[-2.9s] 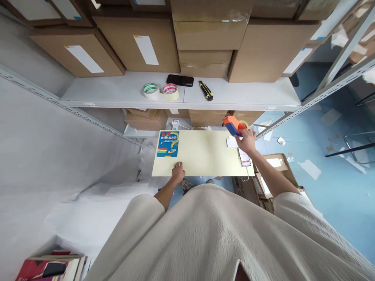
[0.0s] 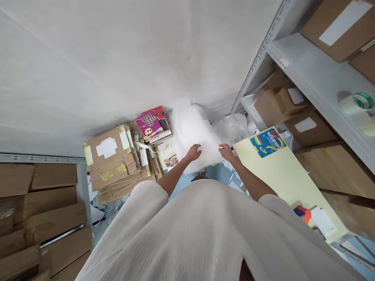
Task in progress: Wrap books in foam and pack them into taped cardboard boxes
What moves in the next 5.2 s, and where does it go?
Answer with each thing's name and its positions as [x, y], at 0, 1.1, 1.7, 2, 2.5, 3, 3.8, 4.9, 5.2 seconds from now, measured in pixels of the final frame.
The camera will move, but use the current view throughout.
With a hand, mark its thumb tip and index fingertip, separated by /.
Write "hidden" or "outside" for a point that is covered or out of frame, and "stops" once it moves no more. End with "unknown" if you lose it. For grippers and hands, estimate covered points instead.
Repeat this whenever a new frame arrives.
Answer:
blue book with rainbow cover: [268, 142] [268, 142] [268, 142] [268, 142] [268, 142] [268, 142] [267, 139] [303, 153] [273, 169]
thin white foam sheet: [196, 137] [194, 136] [221, 136] [244, 150] [258, 167] [259, 165] stops
left hand: [200, 151]/[200, 146] [194, 149]/[196, 145] [224, 148]/[226, 143] [242, 158]/[245, 152] [244, 168]/[247, 162] [246, 162]/[250, 156] [243, 155]/[252, 149] [247, 154]/[252, 145] [251, 154]/[256, 145]
right hand: [220, 149]/[218, 146] [207, 142]/[206, 142] [249, 154]/[248, 151] [274, 175]/[272, 171] [284, 187]/[282, 182] [282, 181]/[281, 176] [269, 148]/[270, 150] [302, 164]/[302, 169] [276, 175]/[276, 180]

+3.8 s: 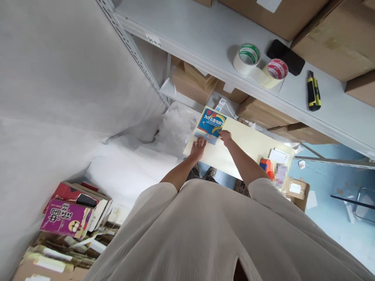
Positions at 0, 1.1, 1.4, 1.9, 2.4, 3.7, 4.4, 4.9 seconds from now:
blue book with rainbow cover: [210, 126] [242, 124] [230, 152] [227, 154] stops
thin white foam sheet: [214, 151] [214, 151] [214, 151] [214, 151] [218, 154] [221, 155] [224, 156] [229, 152]
left hand: [202, 153]/[206, 141] [205, 149]/[204, 136] [208, 148]/[206, 135] [214, 162]/[217, 151] [227, 169]/[235, 162] [224, 155]/[224, 150] [221, 160]/[224, 155] [228, 161]/[227, 155]
right hand: [217, 131]/[219, 132] [247, 133]/[250, 135] [235, 154]/[239, 155] [237, 162]/[237, 159] [239, 163]/[243, 161] [226, 159]/[230, 154] unknown

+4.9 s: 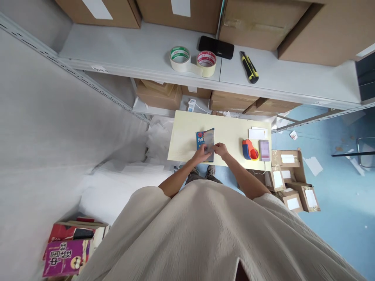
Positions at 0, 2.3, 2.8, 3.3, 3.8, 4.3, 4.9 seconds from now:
blue book with rainbow cover: [205, 145] [185, 126] [190, 129] stops
thin white foam sheet: [208, 144] [185, 127] [190, 129] stops
left hand: [211, 153]/[209, 147] [182, 139]/[181, 131] [180, 146]/[177, 138] [183, 182]/[178, 173] [169, 228]/[161, 222] outside/[136, 279] outside
right hand: [209, 148]/[213, 148] [192, 133]/[194, 132] [201, 141]/[202, 140] [200, 165]/[200, 163] [178, 200]/[178, 196] [152, 251]/[153, 244] [138, 280]/[138, 275]

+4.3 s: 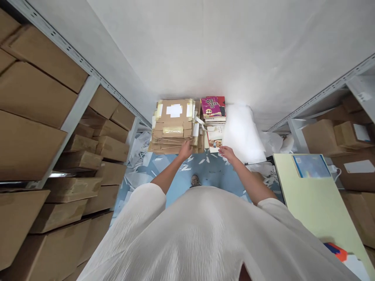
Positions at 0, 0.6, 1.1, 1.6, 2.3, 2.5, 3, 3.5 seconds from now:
cardboard box with white labels: [173, 118] [173, 118] [173, 118] [174, 120] [171, 119] [169, 118] [183, 107] [236, 149]
left hand: [191, 148]/[194, 141] [174, 138]/[177, 130] [171, 136]/[176, 131] [168, 139]/[172, 133] [158, 131]/[151, 135] [155, 130]/[147, 133] [160, 122]/[151, 123] [212, 140]/[206, 135]
right hand: [218, 149]/[219, 148] [198, 143]/[199, 142] [191, 134]/[192, 135] [181, 131]/[188, 130] [176, 131]/[181, 127] [175, 130]/[181, 126] [204, 114]/[206, 111] [262, 153]/[262, 153]

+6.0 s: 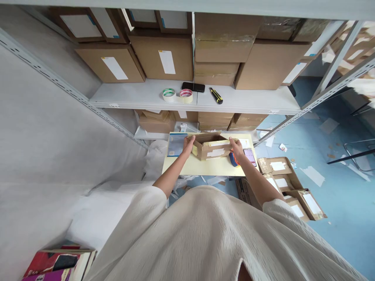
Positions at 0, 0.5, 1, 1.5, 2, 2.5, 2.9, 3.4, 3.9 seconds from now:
cardboard box with white labels: [212, 147] [209, 146] [208, 147] [206, 148] [208, 149] [208, 150] [208, 150] [212, 153] [209, 156]
right hand: [228, 137]/[230, 141] [224, 143]/[225, 144] [224, 145]/[224, 143] [221, 150]/[220, 146] [222, 150]/[227, 138] [221, 150]/[223, 142] [220, 151]/[222, 145] [224, 150]/[226, 144] [223, 153]/[224, 148]

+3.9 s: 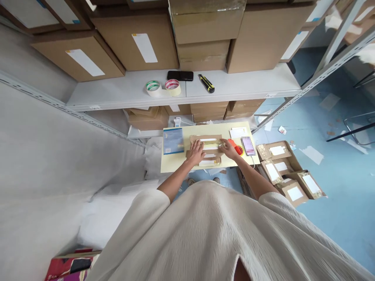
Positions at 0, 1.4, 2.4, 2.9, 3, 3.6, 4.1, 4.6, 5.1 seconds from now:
orange and blue tape dispenser: [235, 148] [214, 136] [219, 139] [212, 140] [209, 140] [201, 141] stops
left hand: [205, 153]/[205, 143] [205, 152]/[204, 142] [208, 135]/[207, 131] [200, 138]/[193, 134] [198, 139]/[190, 135] [183, 143]/[177, 139] [188, 146]/[183, 144] [192, 147]/[189, 144] [201, 149]/[198, 135]
right hand: [220, 146]/[221, 140] [217, 143]/[222, 136] [223, 145]/[224, 139] [219, 145]/[219, 138] [217, 145]/[217, 138] [215, 143]/[214, 137] stops

